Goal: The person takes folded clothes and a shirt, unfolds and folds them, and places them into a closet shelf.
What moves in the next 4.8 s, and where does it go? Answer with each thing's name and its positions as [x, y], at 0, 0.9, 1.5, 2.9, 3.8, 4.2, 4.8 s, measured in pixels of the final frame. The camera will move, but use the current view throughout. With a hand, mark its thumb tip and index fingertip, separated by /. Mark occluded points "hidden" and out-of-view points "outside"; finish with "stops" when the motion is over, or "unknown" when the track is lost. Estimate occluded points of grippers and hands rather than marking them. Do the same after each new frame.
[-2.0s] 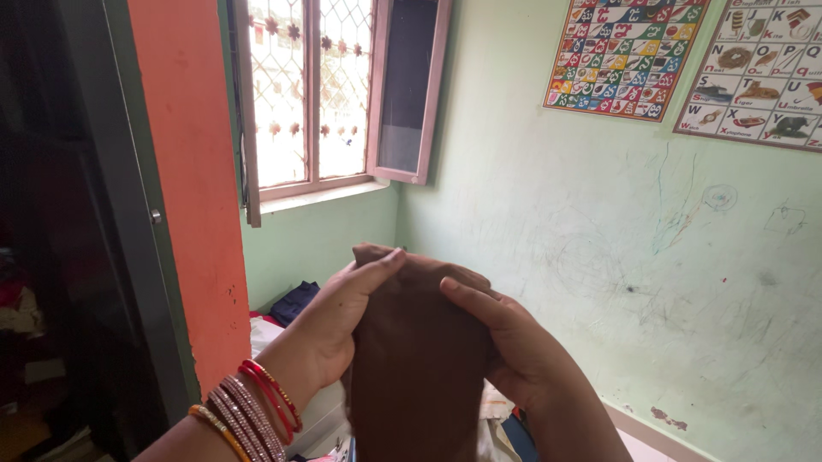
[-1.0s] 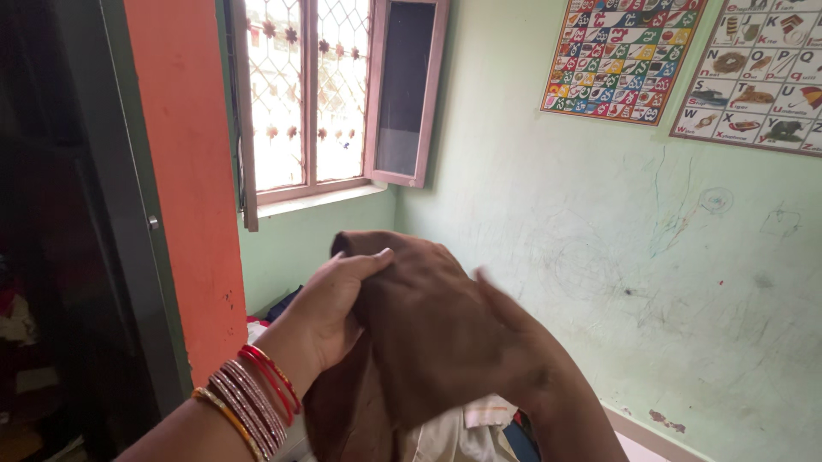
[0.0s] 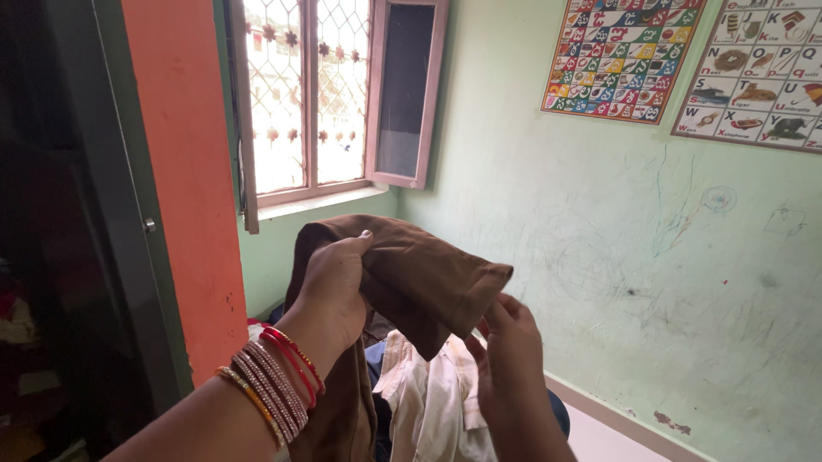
brown trousers: [379, 289] [368, 315] [378, 319] [372, 308] [404, 247] [316, 317] [325, 330]
left hand: [367, 233]/[380, 233] [374, 261]/[386, 232] [339, 234]/[303, 220] [380, 216]/[372, 192] [339, 305]/[393, 323] [351, 282]/[417, 309] [333, 264]/[388, 289]
right hand: [481, 299]/[476, 292] [474, 252]/[502, 229] [406, 257]/[441, 193] [355, 299]/[409, 258] [470, 205]/[422, 193] [391, 263]/[348, 284] [383, 287]/[409, 259]

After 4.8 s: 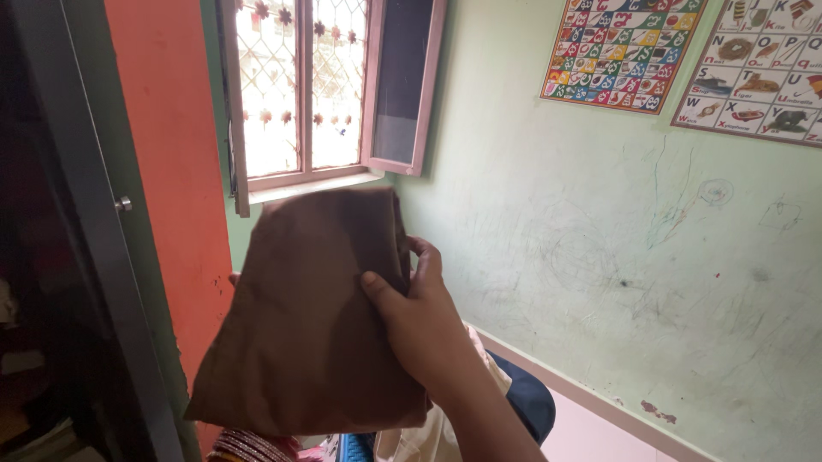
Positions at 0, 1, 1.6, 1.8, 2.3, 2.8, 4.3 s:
brown trousers: [315, 314] [39, 258] outside outside hidden hidden hidden
left hand: [323, 249]/[379, 275] outside/[9, 157] unknown
right hand: [373, 271]/[400, 244] [74, 191]/[208, 141] outside unknown

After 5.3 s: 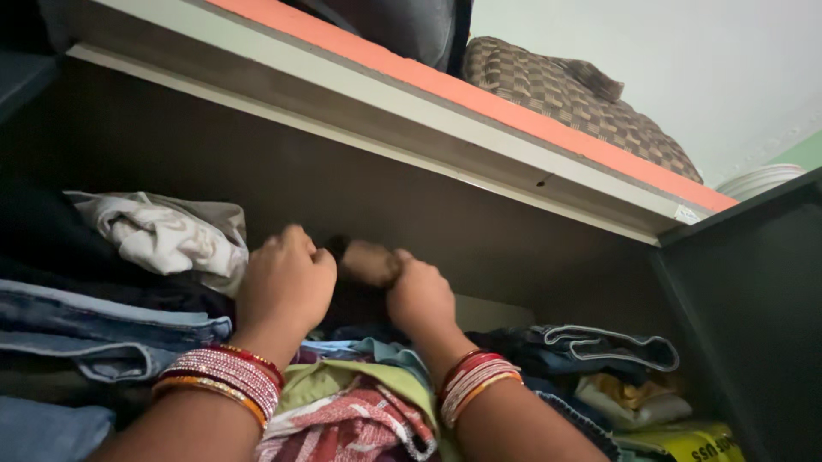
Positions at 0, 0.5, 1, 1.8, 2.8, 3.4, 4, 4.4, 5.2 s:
brown trousers: [363, 262] [345, 270] [321, 233] [346, 277] [388, 315] [388, 315] hidden hidden hidden
left hand: [317, 249]/[307, 246] [344, 341]/[352, 332] [377, 256]/[365, 269] [311, 297]/[318, 255] [362, 272]/[352, 270] [671, 411]/[644, 379] unknown
right hand: [398, 286]/[388, 254] [391, 288]/[379, 253] [357, 279]/[360, 246] [367, 317]/[378, 258] [431, 323]/[430, 315] [682, 422]/[640, 413] unknown

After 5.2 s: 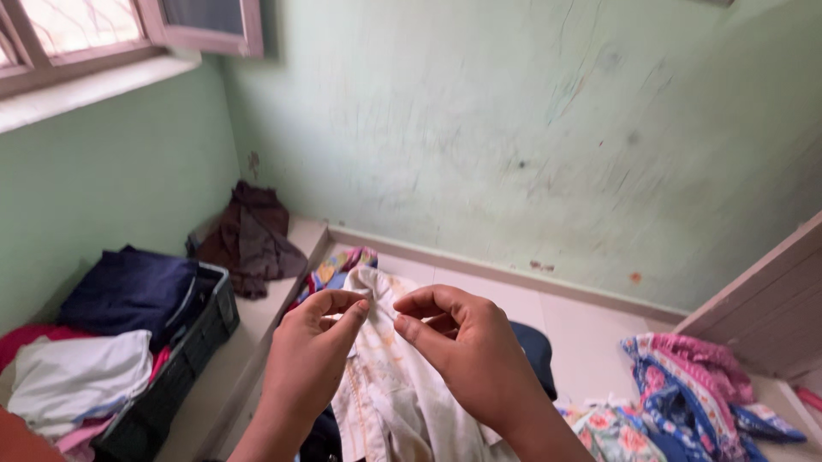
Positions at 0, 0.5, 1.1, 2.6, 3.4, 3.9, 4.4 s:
cream patterned shirt: [392, 379] [398, 383] [420, 386] hidden hidden hidden hidden
left hand: [366, 302]/[360, 305] [365, 354]/[337, 348] [394, 318]/[418, 301] outside outside [387, 267]/[346, 302] [526, 457]/outside
right hand: [398, 323]/[397, 314] [379, 340]/[380, 330] [447, 306]/[414, 254] [761, 275]/[733, 292] [791, 343]/[744, 340] [768, 336]/[738, 305] [666, 391]/[663, 356]

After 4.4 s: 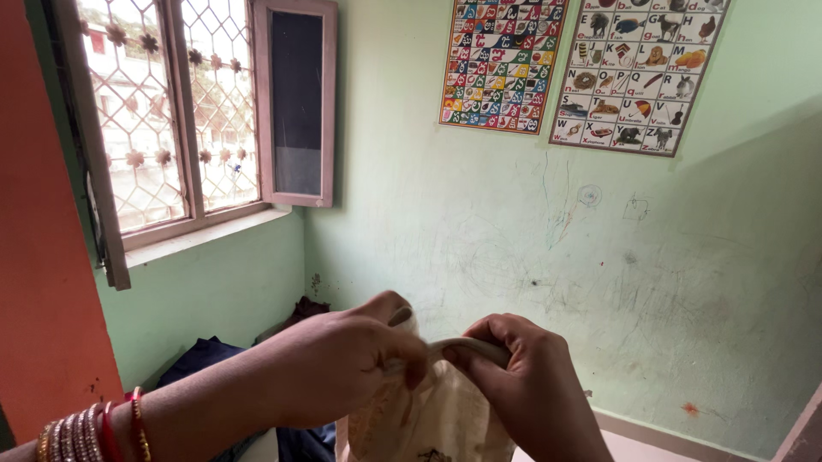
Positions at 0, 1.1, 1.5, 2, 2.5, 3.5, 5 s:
cream patterned shirt: [424, 411] [363, 358] [356, 355] [367, 349] [360, 351] [337, 353] [407, 404]
left hand: [385, 366]/[407, 387] [342, 286]/[370, 254] [342, 279]/[357, 255] [331, 264]/[345, 247] [344, 243]/[360, 229] [261, 248]/[242, 218] [295, 385]/[304, 362]
right hand: [441, 350]/[456, 347] [408, 398]/[415, 398] [424, 337]/[425, 343] [418, 332]/[416, 337] [405, 371]/[405, 357] [487, 335]/[462, 350] [498, 404]/[502, 397]

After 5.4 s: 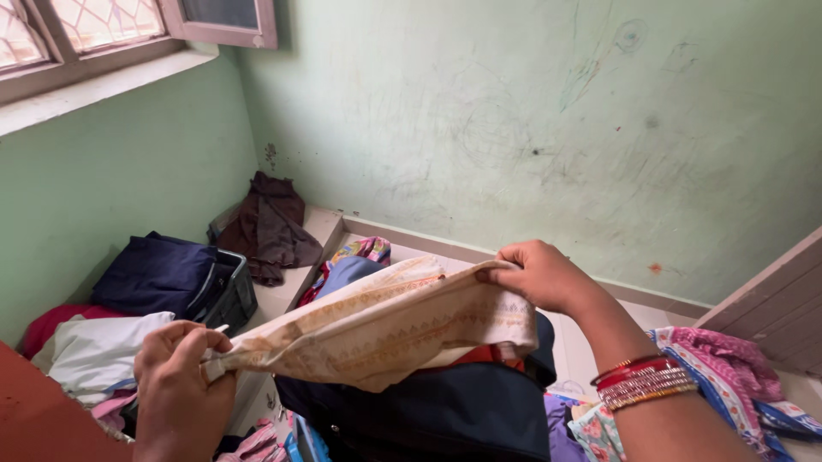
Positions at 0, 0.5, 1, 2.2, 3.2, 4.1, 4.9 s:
cream patterned shirt: [385, 327] [360, 329] [382, 324] [352, 316] [285, 317] [282, 305] [301, 328]
left hand: [232, 370]/[225, 342] [217, 404]/[209, 367] [400, 323]/[366, 244] [304, 206]/[319, 215] [126, 156]/[151, 159] [14, 76]/[30, 84] [212, 168]/[230, 172]
right hand: [481, 273]/[503, 284] [439, 246]/[455, 249] [413, 255]/[405, 244] [443, 246]/[442, 250] [422, 236]/[419, 232] [434, 189]/[426, 183] [444, 331]/[417, 289]

